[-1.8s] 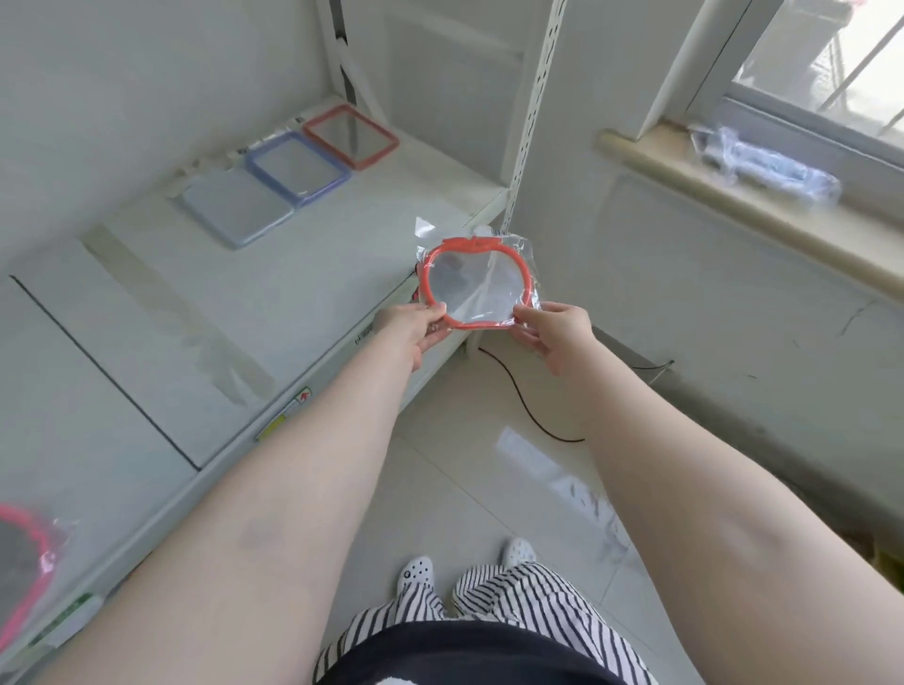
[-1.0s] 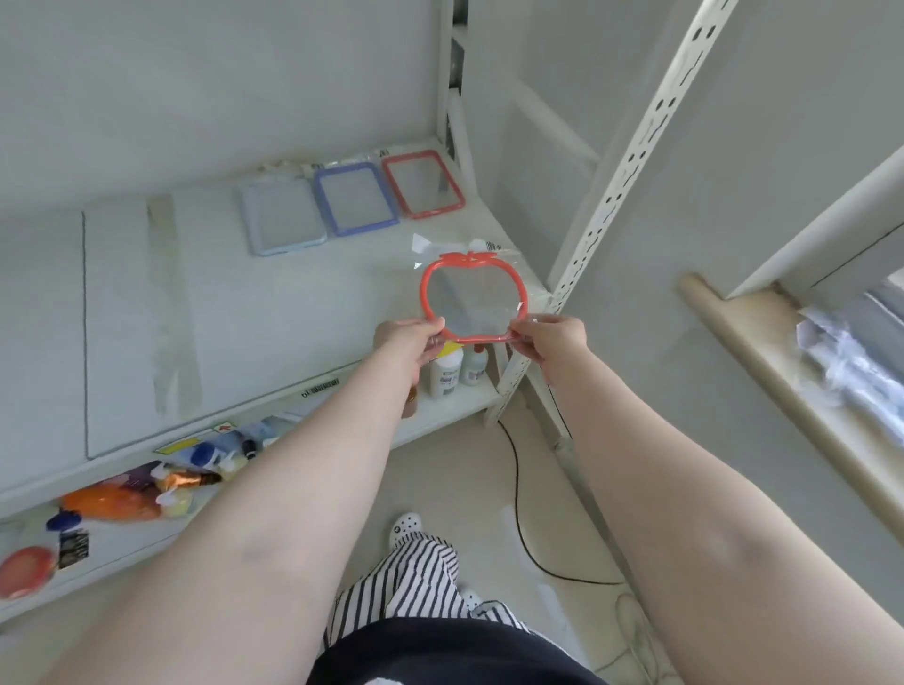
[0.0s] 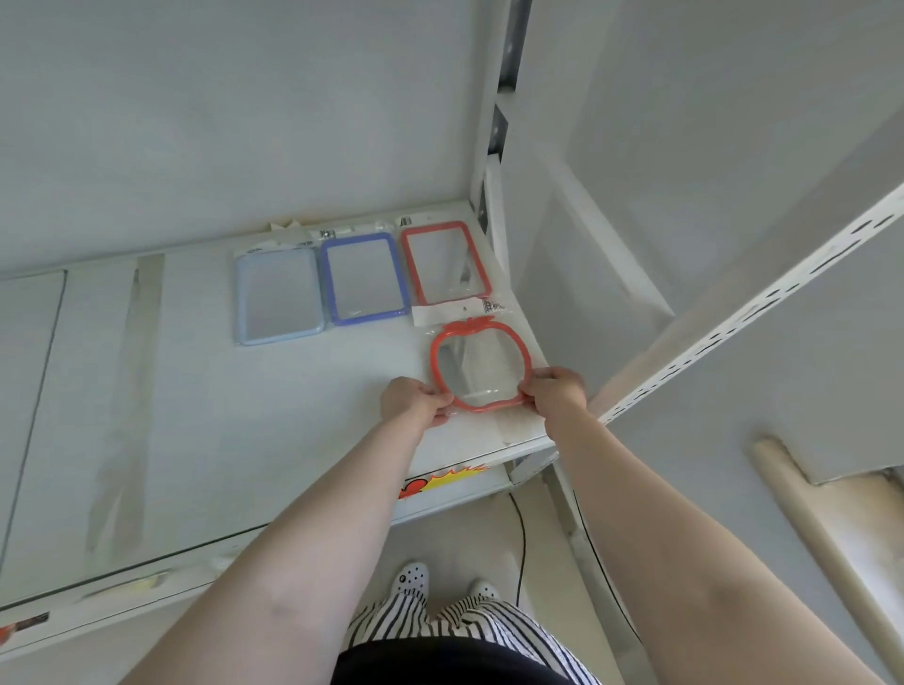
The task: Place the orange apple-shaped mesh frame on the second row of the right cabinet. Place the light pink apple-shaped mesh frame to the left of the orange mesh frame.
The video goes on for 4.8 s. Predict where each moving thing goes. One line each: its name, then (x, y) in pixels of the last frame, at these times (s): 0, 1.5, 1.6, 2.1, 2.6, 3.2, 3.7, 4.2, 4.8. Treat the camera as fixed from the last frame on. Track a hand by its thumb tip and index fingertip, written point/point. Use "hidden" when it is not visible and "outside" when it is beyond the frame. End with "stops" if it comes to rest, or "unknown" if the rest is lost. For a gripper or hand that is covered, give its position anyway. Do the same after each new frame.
left hand: (453, 400)/(442, 402) (469, 388)/(456, 329) (471, 387)/(457, 330) (468, 377)/(456, 329) (458, 380)/(456, 333) (396, 412)/(395, 372) (255, 580)/(253, 519) outside outside
right hand: (520, 389)/(525, 380) (490, 319)/(499, 315) (497, 323)/(499, 318) (500, 346)/(505, 320) (493, 370)/(510, 333) (469, 411)/(472, 371) (339, 561)/(334, 508) outside outside

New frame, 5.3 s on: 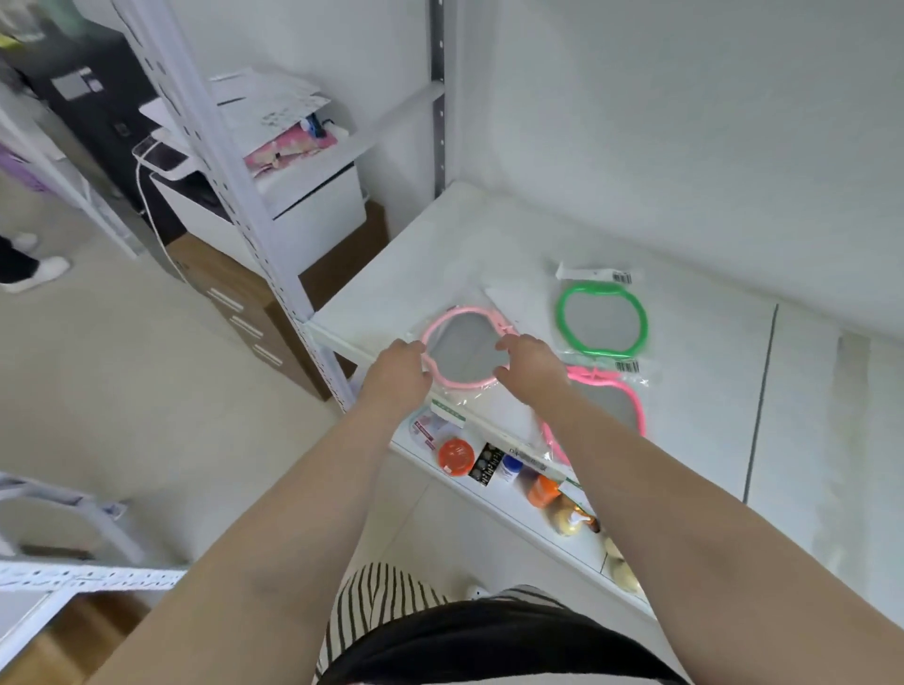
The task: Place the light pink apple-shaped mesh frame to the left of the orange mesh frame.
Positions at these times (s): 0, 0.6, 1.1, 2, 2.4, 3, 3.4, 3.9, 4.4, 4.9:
light pink apple-shaped frame: (466, 347) (479, 358) (467, 362) (574, 599) outside outside outside outside outside outside
left hand: (424, 369)/(421, 346) (429, 323)/(428, 303) (415, 324)/(422, 320) (511, 558)/(511, 558) outside outside outside outside outside outside
right hand: (502, 366)/(498, 343) (491, 355)/(522, 337) (454, 370)/(481, 382) (537, 681)/(563, 679) outside outside outside outside outside outside

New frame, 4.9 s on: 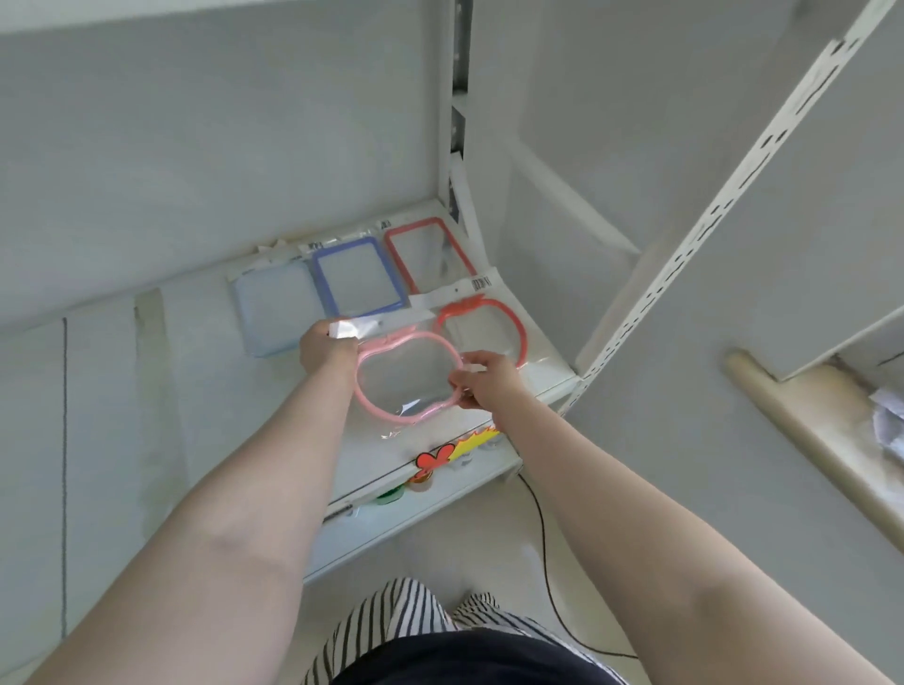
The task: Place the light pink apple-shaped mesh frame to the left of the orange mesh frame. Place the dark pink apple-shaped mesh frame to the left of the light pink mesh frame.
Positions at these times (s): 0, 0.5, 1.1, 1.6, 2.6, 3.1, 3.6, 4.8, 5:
light pink apple-shaped frame: (410, 374) (404, 369) (395, 372) stops
left hand: (356, 342)/(354, 326) (340, 338)/(335, 317) (423, 345)/(419, 316) (419, 350)/(407, 317) (412, 386)/(329, 381) (396, 378)/(339, 363) (295, 447)/(285, 413) outside outside
right hand: (453, 381)/(459, 363) (443, 369)/(449, 351) (479, 347)/(482, 337) (479, 363)/(506, 329) (438, 370)/(484, 331) (442, 363)/(473, 332) (340, 427)/(347, 394) outside outside

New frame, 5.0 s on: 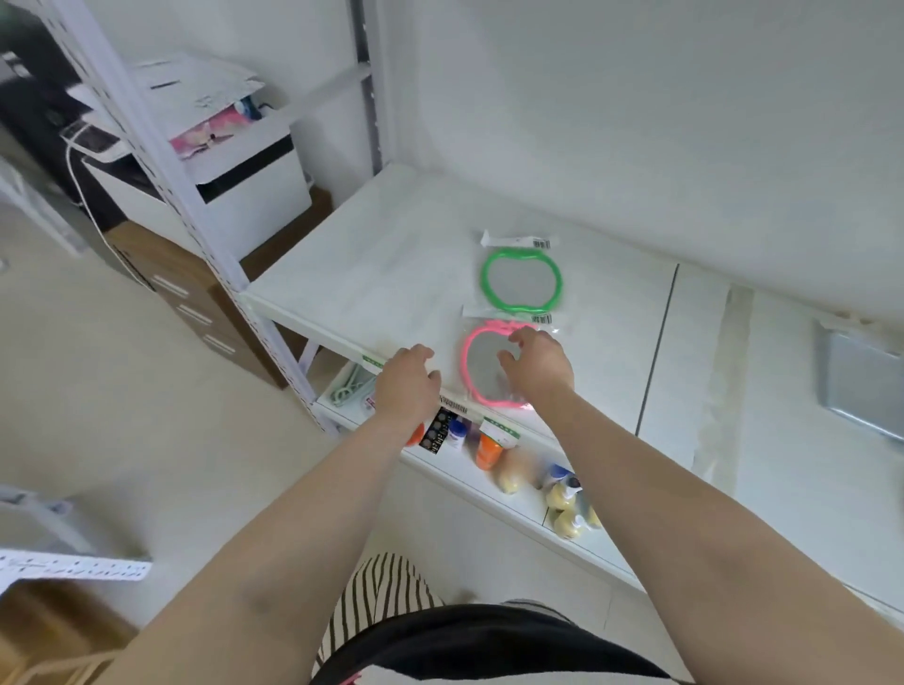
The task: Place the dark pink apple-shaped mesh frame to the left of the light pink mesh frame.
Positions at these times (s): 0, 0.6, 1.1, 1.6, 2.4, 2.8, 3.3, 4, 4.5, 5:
dark pink apple-shaped frame: (494, 363) (503, 362) (502, 391) (557, 585) outside (758, 659) outside (869, 480) (850, 486) (852, 490)
left hand: (432, 369)/(428, 352) (466, 327)/(458, 334) (469, 359)/(478, 345) (515, 541)/(537, 515) (770, 658)/(735, 613) (850, 601)/(850, 588) (847, 563)/(857, 557) (829, 448)/(815, 439) (808, 460)/(798, 445) (878, 525)/(895, 470)
right hand: (506, 349)/(513, 334) (524, 346)/(560, 351) (519, 416)/(544, 427) (567, 668)/outside outside outside outside outside outside outside

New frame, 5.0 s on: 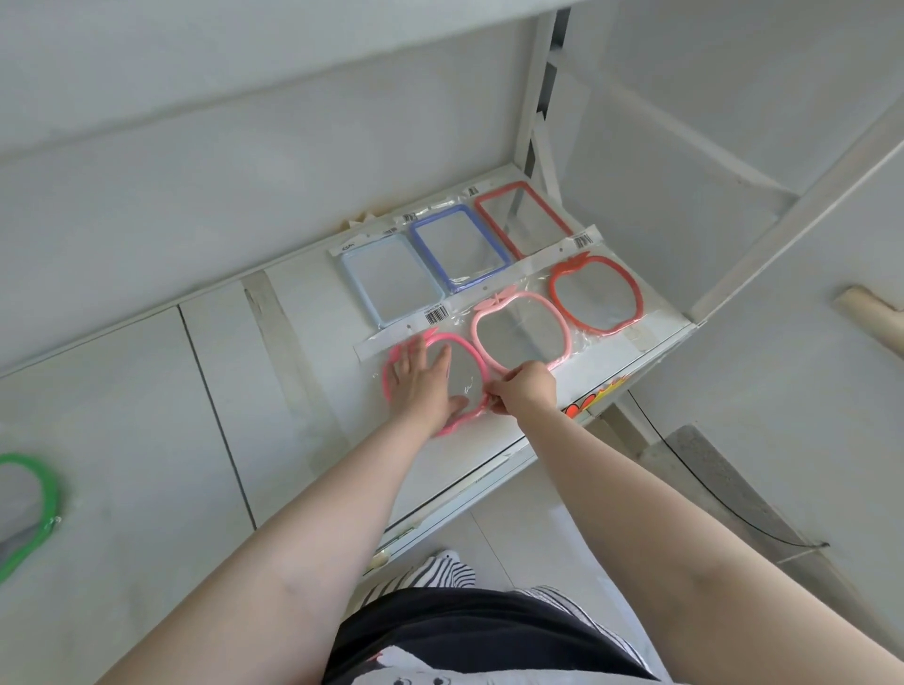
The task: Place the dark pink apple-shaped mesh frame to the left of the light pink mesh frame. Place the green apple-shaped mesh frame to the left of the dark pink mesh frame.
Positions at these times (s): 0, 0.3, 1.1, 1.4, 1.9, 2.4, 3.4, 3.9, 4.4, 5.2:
green apple-shaped frame: (17, 511) (17, 511) (17, 511) (17, 511) (17, 511) (17, 511) (17, 511) (17, 511) (19, 508) (42, 509)
left hand: (465, 397)/(443, 342) (465, 397)/(445, 343) (488, 395)/(465, 334) (473, 371)/(465, 336) (391, 502)/(381, 454) outside/(226, 673) outside outside outside outside
right hand: (495, 393)/(503, 392) (497, 388)/(506, 391) (506, 367)/(525, 344) (521, 360)/(535, 334) (467, 470)/(466, 434) (338, 653)/(329, 604) outside outside outside outside/(13, 534)

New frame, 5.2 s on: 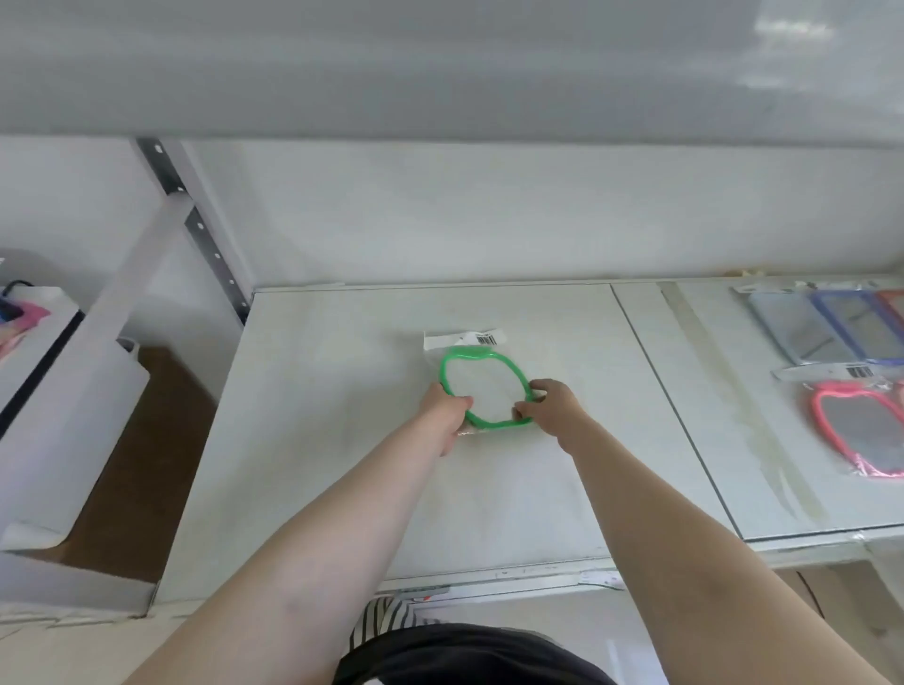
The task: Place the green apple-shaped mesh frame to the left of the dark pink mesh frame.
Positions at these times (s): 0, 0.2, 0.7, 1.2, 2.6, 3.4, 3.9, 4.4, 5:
green apple-shaped frame: (486, 387) (474, 388) (502, 436) outside outside (754, 438) (728, 429) (730, 433) (711, 432)
left hand: (472, 402)/(464, 392) (449, 410)/(447, 395) (448, 452)/(447, 450) outside outside (819, 478)/(782, 461) (766, 451)/(745, 445) (804, 450)/(773, 409) (834, 460)/(808, 408)
right hand: (517, 411)/(530, 391) (512, 405)/(517, 399) (536, 482)/(538, 486) outside outside (896, 485)/(894, 473) (839, 451)/(860, 450) (878, 441)/(878, 441) (872, 462)/(865, 430)

